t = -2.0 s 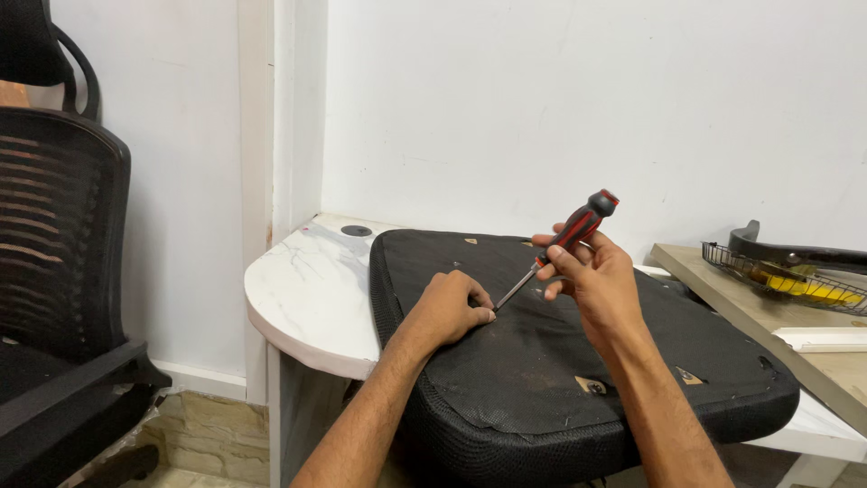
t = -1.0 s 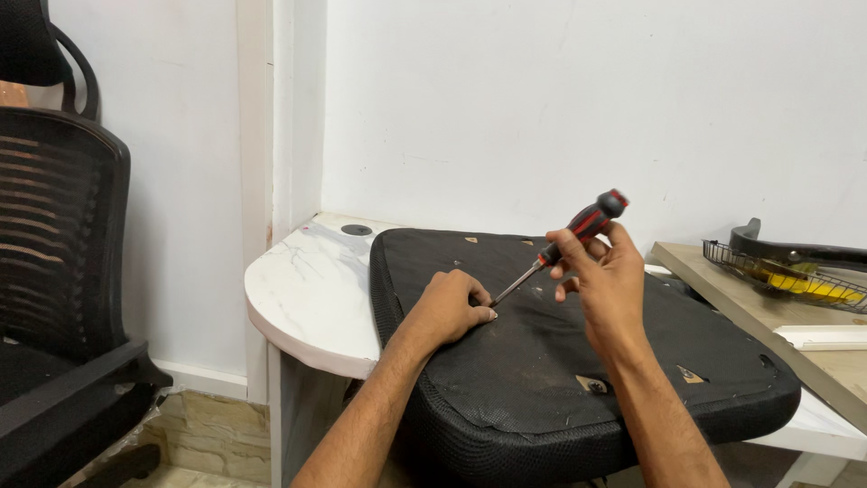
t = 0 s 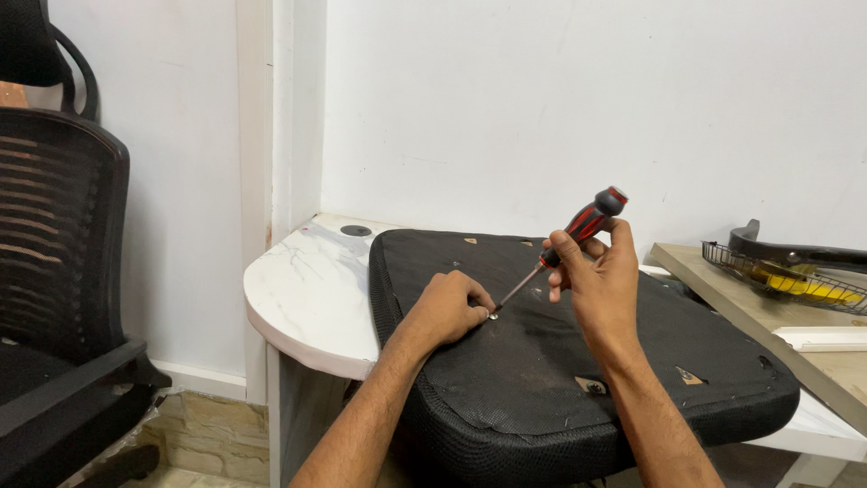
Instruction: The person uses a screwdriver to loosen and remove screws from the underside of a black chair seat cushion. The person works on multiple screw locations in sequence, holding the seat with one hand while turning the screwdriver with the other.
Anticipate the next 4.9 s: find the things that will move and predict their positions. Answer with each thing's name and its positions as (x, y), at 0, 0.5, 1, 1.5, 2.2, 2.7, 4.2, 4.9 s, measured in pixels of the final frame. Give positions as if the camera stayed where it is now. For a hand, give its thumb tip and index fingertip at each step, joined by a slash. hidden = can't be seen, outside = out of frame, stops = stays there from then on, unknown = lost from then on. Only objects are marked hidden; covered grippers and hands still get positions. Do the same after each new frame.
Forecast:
right hand: (561, 234)/(580, 220) (550, 244)/(559, 224) (549, 247)/(562, 233) (549, 247)/(554, 224) (550, 251)/(563, 243) (558, 245)/(565, 228) (542, 248)/(552, 229) (542, 251)/(557, 242)

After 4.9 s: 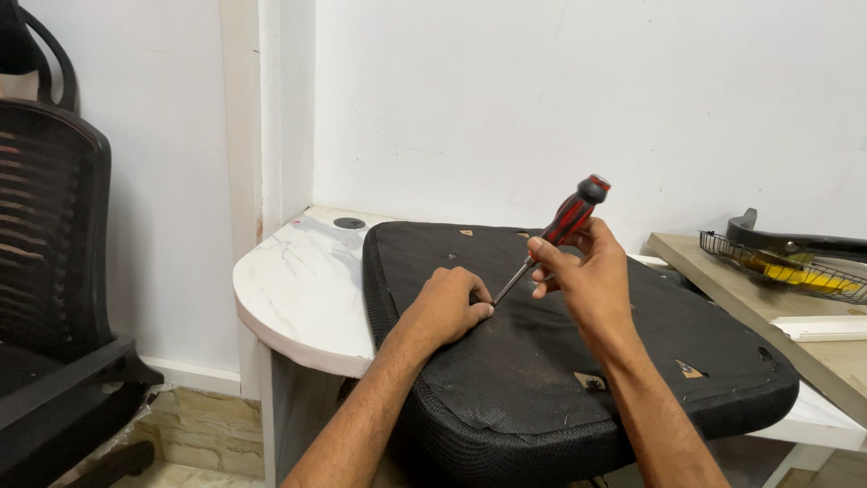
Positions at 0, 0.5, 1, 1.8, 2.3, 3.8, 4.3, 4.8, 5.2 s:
right hand: (539, 244)/(554, 234) (539, 243)/(544, 228) (553, 244)/(563, 226) (547, 244)/(562, 232) (545, 246)/(556, 237) (548, 246)/(561, 239) (545, 246)/(554, 235) (550, 246)/(553, 228) (555, 233)/(567, 231)

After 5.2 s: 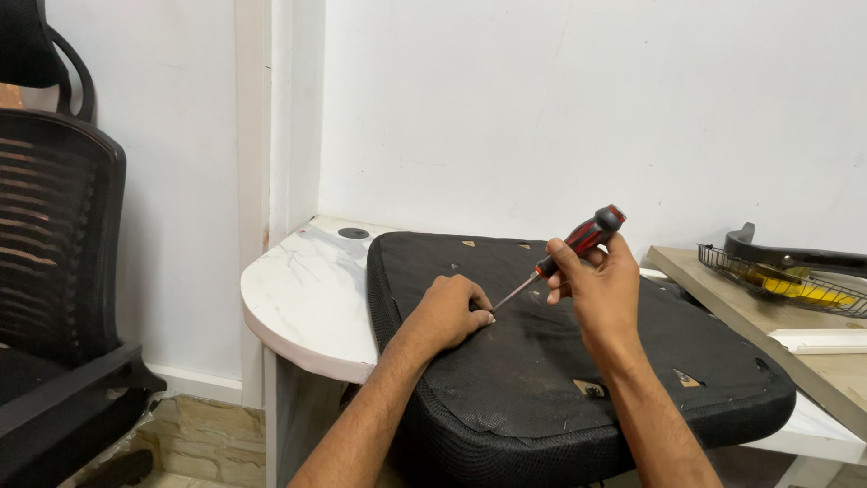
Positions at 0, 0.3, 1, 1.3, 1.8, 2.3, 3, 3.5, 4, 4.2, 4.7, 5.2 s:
right hand: (556, 243)/(568, 242) (559, 241)/(575, 241) (551, 249)/(553, 232) (549, 252)/(553, 234) (555, 251)/(560, 237) (551, 256)/(572, 240) (552, 254)/(555, 239) (559, 254)/(567, 238) (552, 252)/(568, 240) (551, 254)/(563, 246) (553, 255)/(559, 235) (553, 255)/(563, 242)

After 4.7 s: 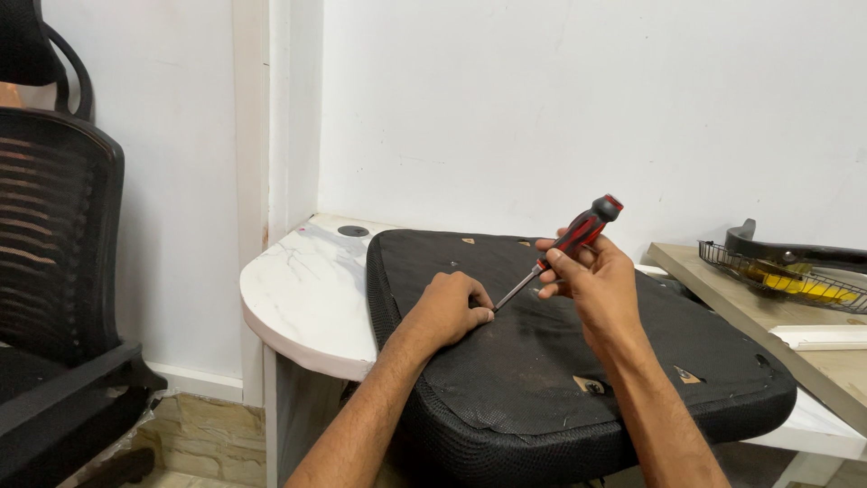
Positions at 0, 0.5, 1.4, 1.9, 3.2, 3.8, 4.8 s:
right hand: (553, 252)/(558, 232) (552, 252)/(562, 239) (554, 249)/(567, 238) (550, 253)/(569, 250) (558, 257)/(567, 250) (553, 252)/(555, 236) (547, 255)/(553, 233)

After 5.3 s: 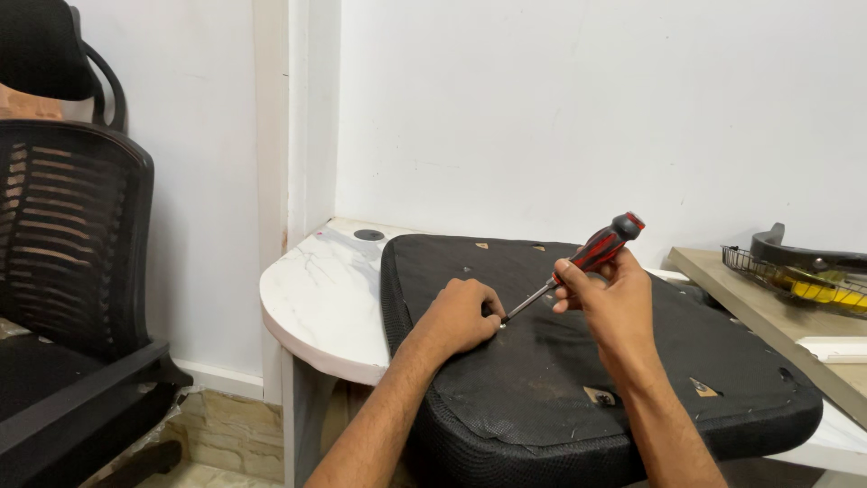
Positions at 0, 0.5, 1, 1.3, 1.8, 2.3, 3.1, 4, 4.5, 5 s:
red and black screwdriver: (580, 262) (578, 260) (576, 257) (581, 264) (584, 264) (586, 268) (596, 256) (539, 237) (507, 229) (542, 236)
left hand: (493, 320)/(500, 320) (495, 321)/(499, 320) (497, 323)/(500, 318) (496, 322)/(501, 319) (479, 297)/(480, 297) (335, 335)/(308, 355) (337, 341)/(326, 358) (510, 333)/(498, 324) (490, 322)/(483, 311) (492, 319)/(487, 313)
right hand: (566, 264)/(578, 256) (566, 262)/(576, 247) (567, 265)/(574, 244) (570, 264)/(579, 251) (570, 263)/(580, 260) (573, 266)/(583, 263) (579, 259)/(587, 253) (524, 244)/(534, 232) (496, 235)/(507, 222) (527, 246)/(536, 246)

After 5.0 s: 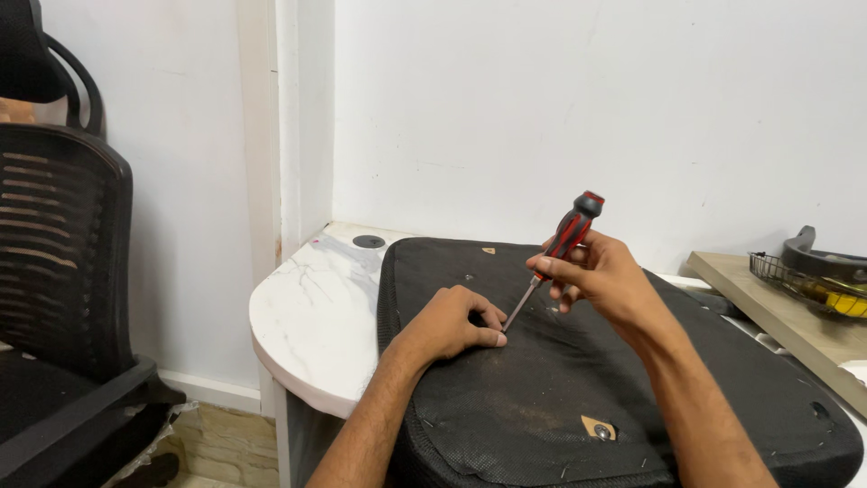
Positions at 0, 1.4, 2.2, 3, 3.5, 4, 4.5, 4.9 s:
right hand: (541, 263)/(550, 261) (544, 257)/(545, 247) (549, 266)/(544, 242) (553, 261)/(556, 241) (547, 261)/(558, 255) (554, 261)/(551, 249) (559, 264)/(559, 238) (549, 261)/(553, 253)

